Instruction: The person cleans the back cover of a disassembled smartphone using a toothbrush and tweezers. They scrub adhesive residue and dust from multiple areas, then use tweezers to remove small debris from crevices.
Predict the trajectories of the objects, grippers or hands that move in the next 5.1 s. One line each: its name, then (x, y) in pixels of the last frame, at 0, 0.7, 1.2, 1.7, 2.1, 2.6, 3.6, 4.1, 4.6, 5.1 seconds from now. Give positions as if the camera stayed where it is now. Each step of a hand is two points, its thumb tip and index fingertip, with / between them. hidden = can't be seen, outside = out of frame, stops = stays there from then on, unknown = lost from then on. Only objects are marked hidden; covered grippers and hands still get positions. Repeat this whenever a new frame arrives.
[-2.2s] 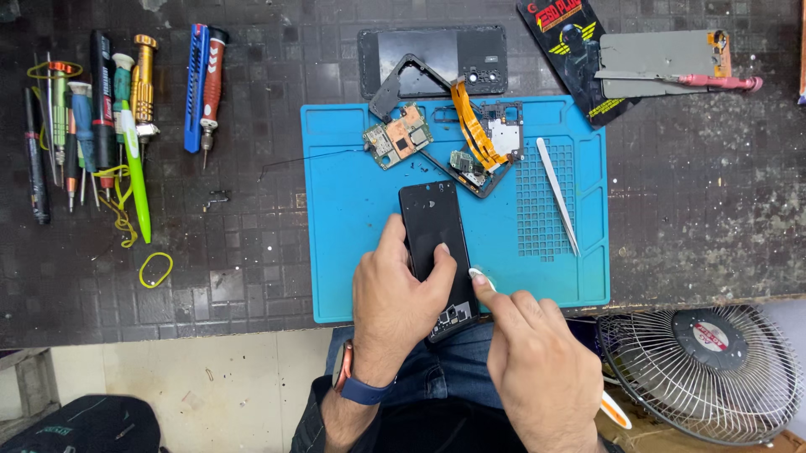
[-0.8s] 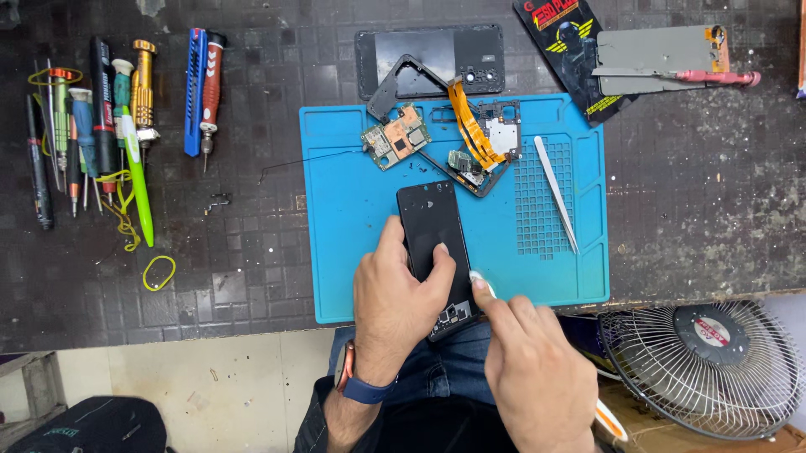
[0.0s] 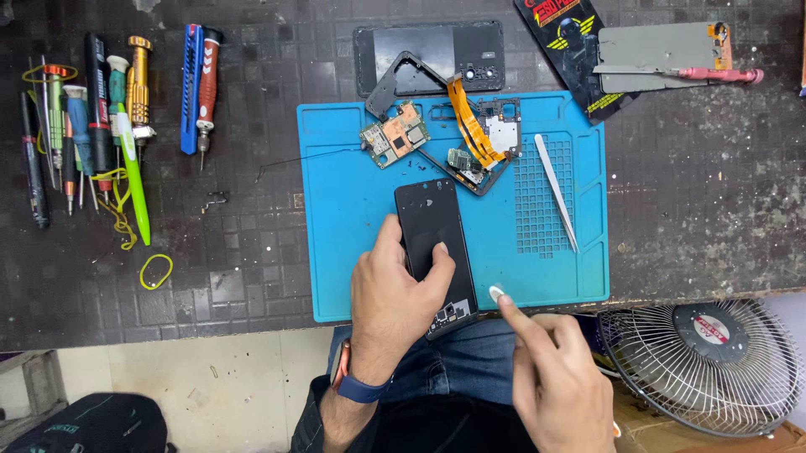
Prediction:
black and silver phone frame panel: (436, 258) (444, 299) (441, 293) (447, 278) stops
white and orange toothbrush: (554, 361) (549, 346) (711, 239) (563, 312) (551, 306) (560, 322) (575, 321) (658, 258) (729, 156) (729, 156)
silver metal tweezers: (555, 191) (555, 191) (555, 191) (555, 191) (555, 191) (555, 191) (555, 191) (555, 191) (554, 187) (569, 261)
left hand: (443, 245)/(423, 233) (452, 294)/(455, 253) (446, 292)/(447, 252) (457, 266)/(434, 255) (458, 266)/(436, 257) (458, 264)/(434, 253) (460, 271)/(434, 260) (456, 265)/(435, 248) (451, 259)/(434, 242) (452, 260)/(435, 241)
right hand: (518, 344)/(502, 298) (510, 327)/(484, 311) (703, 237)/(707, 196) (527, 298)/(505, 265) (516, 289)/(489, 249) (515, 298)/(487, 252) (519, 297)/(487, 251) (629, 233)/(617, 197) (554, 219)/(563, 189) (521, 257)/(537, 245)

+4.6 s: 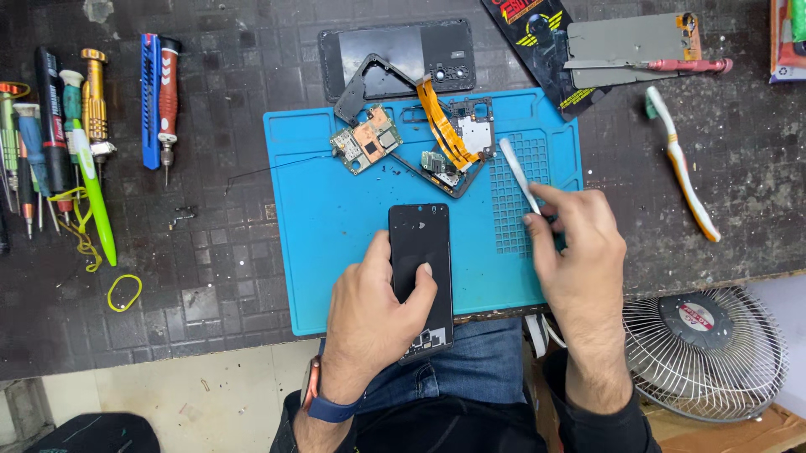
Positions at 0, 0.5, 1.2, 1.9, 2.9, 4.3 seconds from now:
black and silver phone frame panel: (422, 282) (423, 282) (422, 281) (422, 282) (425, 282) (394, 262)
silver metal tweezers: (525, 189) (541, 264) (507, 286) (502, 284) (496, 260) (558, 225)
left hand: (427, 267)/(409, 250) (428, 267)/(411, 248) (428, 267)/(411, 246) (430, 266)/(410, 248) (429, 270)/(411, 255) (345, 260)/(380, 217)
right hand: (529, 219)/(536, 188) (497, 260)/(512, 248) (475, 262)/(487, 256) (472, 262)/(482, 258) (467, 235)/(480, 239) (530, 249)/(516, 236)

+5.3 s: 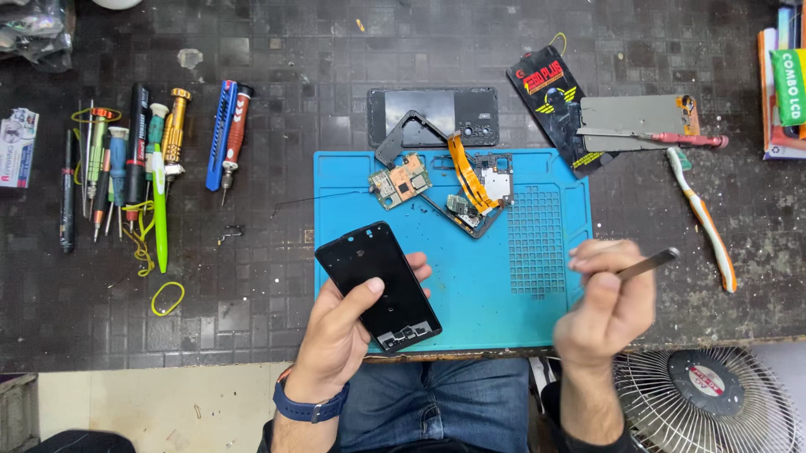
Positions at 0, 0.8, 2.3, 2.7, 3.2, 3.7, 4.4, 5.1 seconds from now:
black and silver phone frame panel: (379, 287) (391, 306) (459, 345) (464, 297) (458, 301) stops
silver metal tweezers: (630, 271) (676, 120) (697, 100) (713, 102) (727, 118) (596, 309) (558, 301) (563, 307)
left hand: (376, 279)/(399, 252) (390, 297)/(382, 243) (464, 332)/(492, 303) (484, 298)/(499, 271) (480, 277)/(474, 270) (482, 282)/(476, 274) stops
right hand: (608, 267)/(584, 265) (669, 126)/(654, 139) (695, 107)/(678, 117) (707, 106)/(685, 116) (742, 115)/(732, 112) (580, 307)/(585, 300) (541, 297)/(544, 298) (548, 305)/(551, 303)

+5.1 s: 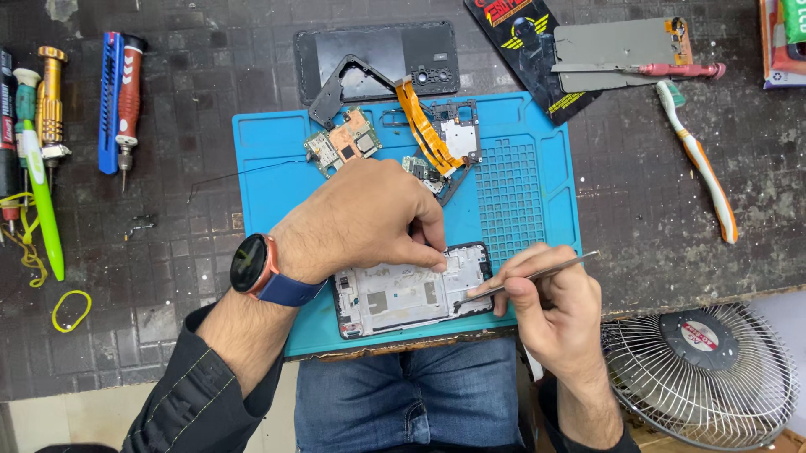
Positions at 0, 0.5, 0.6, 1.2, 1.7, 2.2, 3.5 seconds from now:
silver metal tweezers: (529, 278) (527, 284) (527, 284) (527, 284) (536, 281) (530, 282) (581, 314)
right hand: (512, 278)/(516, 275) (504, 282)/(511, 278) (507, 286)/(511, 282) (508, 283)/(512, 281) (514, 278)/(522, 276) (515, 280)/(519, 276) (546, 294)/(580, 290)

